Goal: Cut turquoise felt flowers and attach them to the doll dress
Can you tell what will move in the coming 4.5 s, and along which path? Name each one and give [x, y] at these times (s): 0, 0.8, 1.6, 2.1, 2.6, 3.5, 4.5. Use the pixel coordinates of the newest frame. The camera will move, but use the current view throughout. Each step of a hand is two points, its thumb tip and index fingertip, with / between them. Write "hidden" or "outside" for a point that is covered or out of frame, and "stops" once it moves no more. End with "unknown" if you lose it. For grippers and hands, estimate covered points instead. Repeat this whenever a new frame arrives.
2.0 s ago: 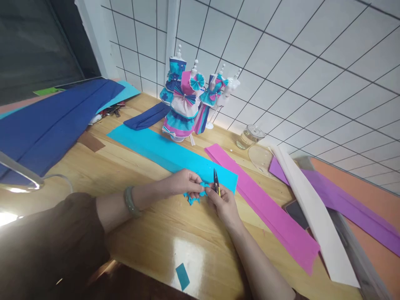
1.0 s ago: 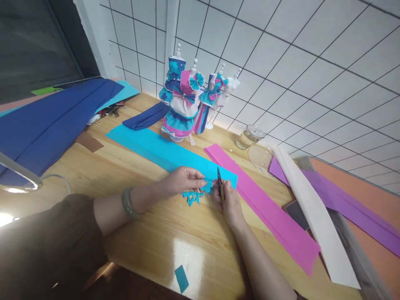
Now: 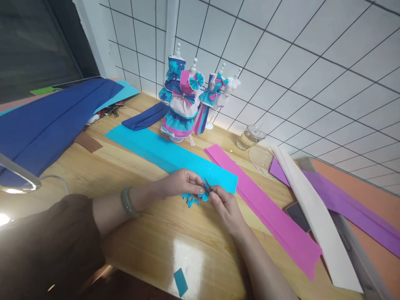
right hand: [210, 194]/[207, 200] [210, 194]/[209, 203] [211, 194]/[211, 205] [212, 193]/[212, 207] [218, 189]/[218, 204] [212, 196]/[215, 210] [206, 194]/[204, 194]

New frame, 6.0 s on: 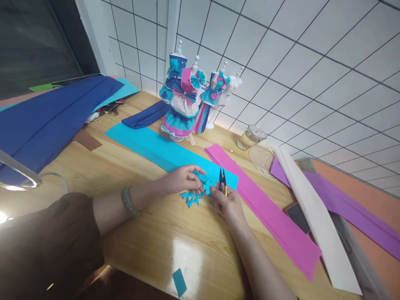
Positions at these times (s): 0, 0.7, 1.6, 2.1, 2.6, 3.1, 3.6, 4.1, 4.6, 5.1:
yellow and black thread snips: [223, 183] hidden [184, 219] stops
small turquoise felt flower: [208, 185] [204, 179] [194, 167] [193, 165] [191, 158] [192, 160] [192, 159] [195, 160] [197, 162] [197, 163]
bunch of turquoise felt scraps: [191, 199] [191, 199] [190, 195] [198, 176] [251, 171] [272, 173] [280, 186] stops
left hand: [205, 185]/[206, 175] [202, 176]/[201, 160] [194, 162]/[193, 150] [194, 161]/[192, 151] [194, 161]/[192, 152] [195, 162]/[194, 155] [196, 162]/[194, 153] [198, 168]/[198, 155] [198, 164]/[197, 155] [198, 169]/[198, 156]

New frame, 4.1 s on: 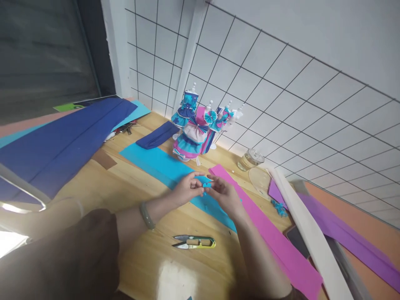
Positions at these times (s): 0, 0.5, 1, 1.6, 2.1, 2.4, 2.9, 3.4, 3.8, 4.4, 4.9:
small turquoise felt flower: [204, 182] [205, 183] [204, 185] [199, 180] [199, 179] [201, 181] [205, 185] [205, 184] [204, 184] [203, 183] [194, 179]
small turquoise felt flower: hidden hidden hidden hidden hidden hidden hidden [207, 190] [206, 192] [206, 189] [198, 196]
left hand: [206, 190]/[205, 176] [207, 187]/[204, 177] [207, 191]/[205, 177] [205, 185]/[202, 173] [203, 184]/[200, 174] [206, 188]/[203, 175] [209, 194]/[207, 179] [207, 187]/[205, 177] [206, 189]/[205, 177] [207, 189]/[203, 177] [198, 176]/[195, 171]
right hand: [205, 189]/[206, 178] [209, 187]/[210, 178] [211, 185]/[209, 180] [208, 199]/[209, 201] [224, 204]/[220, 208] [253, 193]/[254, 189] [209, 190]/[210, 178] [210, 187]/[211, 179] [211, 186]/[209, 181] [205, 192]/[207, 182] [201, 197]/[201, 188]

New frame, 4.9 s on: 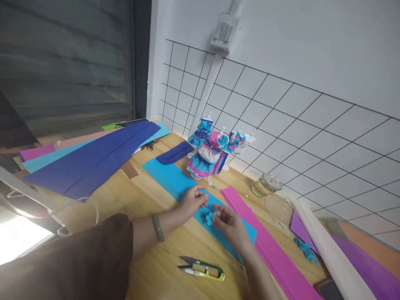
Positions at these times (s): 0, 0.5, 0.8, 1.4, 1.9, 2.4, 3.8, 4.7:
small turquoise felt flower: [206, 197] [202, 193] [202, 193] [202, 193] [204, 195] [203, 194] hidden [217, 205]
small turquoise felt flower: [208, 216] [200, 223] stops
left hand: [209, 195]/[207, 190] [205, 191]/[202, 186] [205, 192]/[202, 185] [205, 191]/[202, 185] [206, 193]/[204, 187] [206, 194]/[204, 188] [201, 224]/[219, 205] [213, 208]/[213, 198]
right hand: [211, 217]/[212, 208] [201, 225]/[198, 215] [204, 223]/[200, 213] [210, 221]/[206, 218] [207, 229]/[201, 231] [209, 228]/[202, 232] [210, 220]/[208, 226] [223, 207]/[223, 213]

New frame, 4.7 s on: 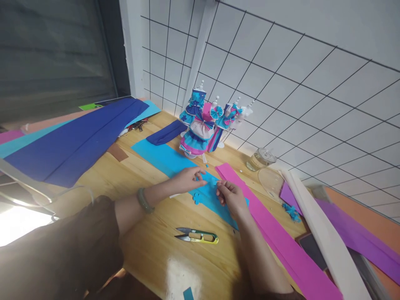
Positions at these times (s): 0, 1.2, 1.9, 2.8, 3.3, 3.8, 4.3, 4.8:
small turquoise felt flower: [211, 181] [207, 180] [209, 182] [202, 180] stops
left hand: [207, 184]/[207, 175] [208, 188]/[211, 172] [212, 187]/[211, 181] [203, 181]/[202, 180] stops
right hand: [217, 182]/[217, 188] [209, 185]/[211, 177] [209, 186]/[212, 178] [227, 188]/[226, 182] [233, 187]/[229, 185] [228, 188]/[229, 191] [253, 180]/[253, 181] unknown

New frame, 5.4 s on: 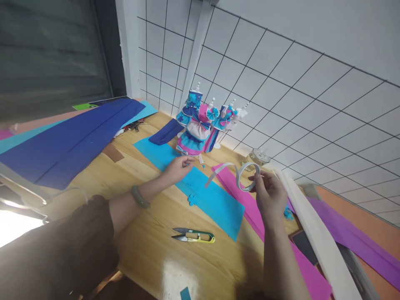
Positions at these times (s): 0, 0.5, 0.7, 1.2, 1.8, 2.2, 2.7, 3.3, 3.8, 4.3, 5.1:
yellow and black thread snips: [194, 235] [194, 235] [194, 235] [194, 235] [194, 235] [194, 235] [194, 235] [194, 235] [194, 235] [191, 232] [229, 191]
thin roll of white tape: [248, 177] [231, 181] [230, 180] [218, 195] [213, 194] [211, 195] [210, 195] [211, 196] [210, 193] stops
left hand: [194, 166]/[197, 162] [209, 175]/[215, 191] [210, 182]/[216, 187] [215, 193]/[222, 192] [218, 196]/[219, 195] [215, 191]/[215, 191] [212, 192]/[211, 184] [213, 193]/[213, 188] [211, 186]/[211, 187] [208, 182]/[206, 178] [208, 185]/[208, 181]
right hand: [258, 175]/[255, 173] [241, 178]/[239, 173] [239, 178]/[237, 175] [220, 191]/[219, 193] [215, 192]/[213, 190] [218, 191]/[215, 191] [216, 191]/[212, 191] [218, 190]/[213, 189] [222, 188]/[215, 183] [202, 236]/[198, 233] [226, 193]/[219, 196]

